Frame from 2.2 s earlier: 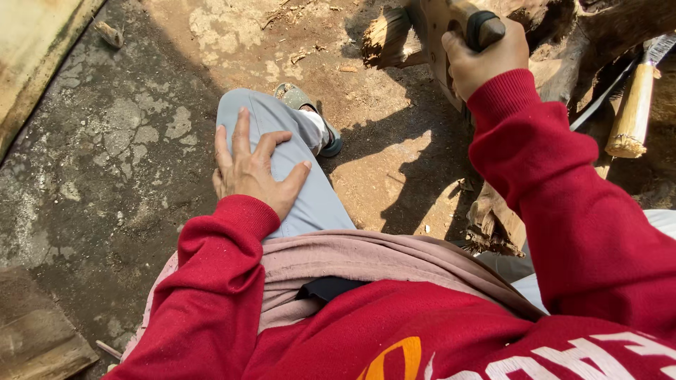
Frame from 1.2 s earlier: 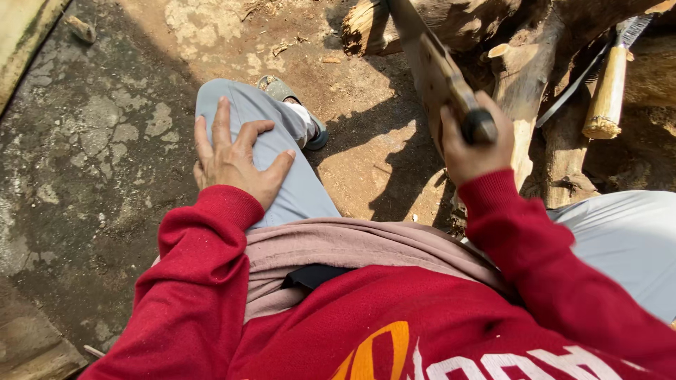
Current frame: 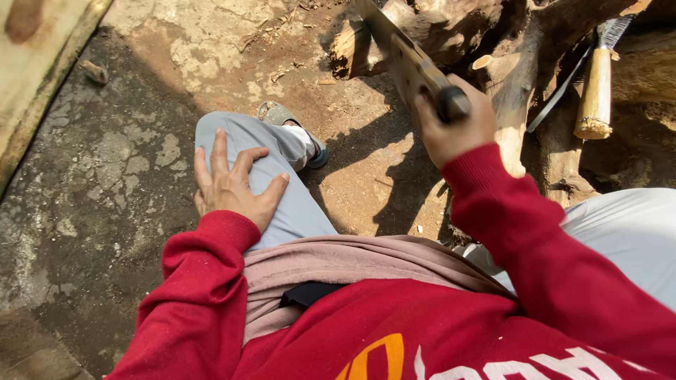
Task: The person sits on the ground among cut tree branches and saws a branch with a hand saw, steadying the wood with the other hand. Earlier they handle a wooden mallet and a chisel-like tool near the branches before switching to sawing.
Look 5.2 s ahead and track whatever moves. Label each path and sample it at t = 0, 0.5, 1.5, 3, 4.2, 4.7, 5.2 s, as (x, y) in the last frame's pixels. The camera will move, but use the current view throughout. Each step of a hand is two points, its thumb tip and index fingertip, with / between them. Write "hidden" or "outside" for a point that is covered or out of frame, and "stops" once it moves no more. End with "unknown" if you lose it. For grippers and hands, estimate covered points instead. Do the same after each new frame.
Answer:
hand saw with wooden handle: (408, 63) (432, 88) (420, 68) (389, 27) (393, 50) (414, 84) (429, 104)
right hand: (422, 103)/(432, 102) (449, 143)/(455, 137) (434, 102)/(439, 91) (405, 56)/(412, 47) (401, 90)/(416, 94) (426, 129)/(433, 132) (441, 159)/(446, 157)

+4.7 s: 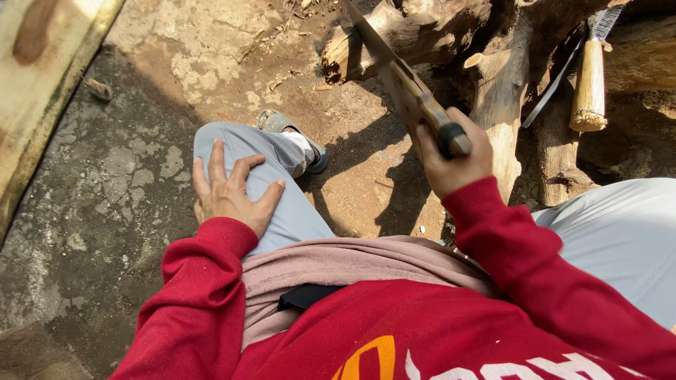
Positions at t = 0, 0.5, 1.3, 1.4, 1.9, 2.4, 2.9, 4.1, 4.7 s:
hand saw with wooden handle: (405, 84) (421, 103) (376, 43) (382, 44) (399, 81) (420, 92) (423, 80) (405, 42) (412, 92)
right hand: (419, 128)/(427, 131) (435, 157)/(441, 154) (391, 82)/(396, 80) (392, 83)/(396, 82) (415, 121)/(423, 123) (436, 140)/(442, 136) (442, 115)/(448, 91) (427, 55)/(428, 31) (420, 132)/(429, 113)

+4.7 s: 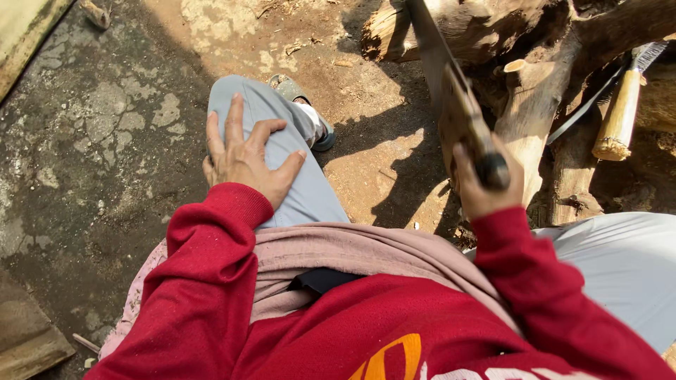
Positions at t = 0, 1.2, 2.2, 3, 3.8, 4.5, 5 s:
hand saw with wooden handle: (452, 93) (449, 105) (421, 21) (439, 74) (453, 104) (442, 83) (462, 115)
left hand: (301, 160)/(284, 129) (293, 163)/(276, 133) stops
right hand: (451, 135)/(464, 118) (452, 163)/(458, 157) (425, 76)/(431, 75) (443, 125)/(453, 120) (454, 160)/(462, 159) (450, 136)/(457, 136) (470, 171)/(476, 164)

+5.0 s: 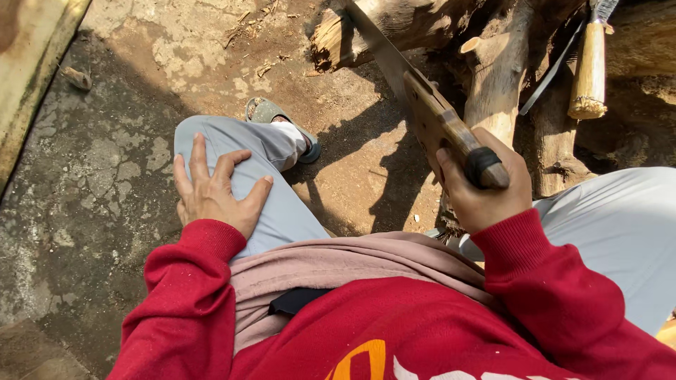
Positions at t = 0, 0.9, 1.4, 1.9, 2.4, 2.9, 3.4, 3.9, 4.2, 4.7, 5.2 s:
hand saw with wooden handle: (420, 99) (369, 24) (383, 39) (424, 71) (422, 78) (385, 29) (360, 4) (392, 42) (378, 25) (359, 3) (401, 50)
right hand: (439, 153)/(445, 145) (391, 66)/(393, 59) (403, 84)/(408, 73) (450, 126)/(453, 109) (442, 122)/(448, 109) (404, 65)/(408, 48) (383, 46)/(386, 32) (419, 87)/(425, 75) (400, 68)/(408, 54) (383, 42)/(388, 20) (424, 96)/(429, 88)

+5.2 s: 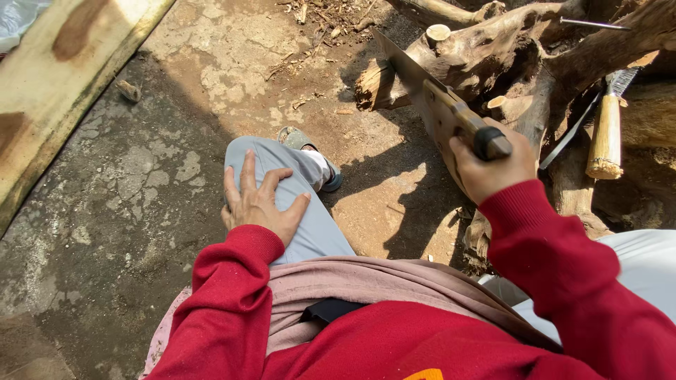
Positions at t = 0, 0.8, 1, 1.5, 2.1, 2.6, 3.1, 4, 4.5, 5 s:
hand saw with wooden handle: (437, 106) (407, 67) (421, 80) (412, 66) (403, 58) (414, 85) (435, 141) (420, 106) (405, 71) (546, 228)
right hand: (455, 146)/(459, 140) (426, 95)/(429, 86) (441, 121)/(448, 110) (428, 90)/(434, 82) (421, 91)/(423, 81) (428, 128)/(436, 129) (445, 195)/(452, 197) (432, 152)/(437, 147) (419, 114)/(422, 108) (584, 289)/(589, 290)

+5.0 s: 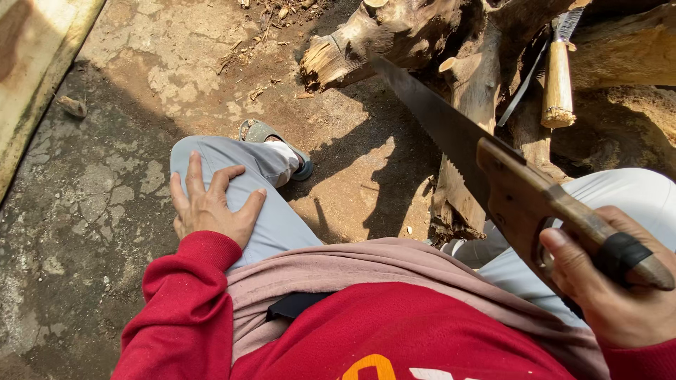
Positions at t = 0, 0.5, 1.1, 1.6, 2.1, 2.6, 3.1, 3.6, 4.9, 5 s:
hand saw with wooden handle: (502, 179) (435, 100) (404, 109) (406, 77) (352, 29) (349, 35) (367, 45) (390, 52) (389, 39) (360, 26)
right hand: (542, 233)/(547, 234) (465, 133)/(474, 142) (425, 149)/(443, 149) (431, 73)/(429, 80) (359, 30)/(362, 22) (347, 11)/(355, 15) (381, 27)/(384, 31) (416, 49)/(417, 45) (412, 42)/(425, 48) (370, 18)/(382, 16)

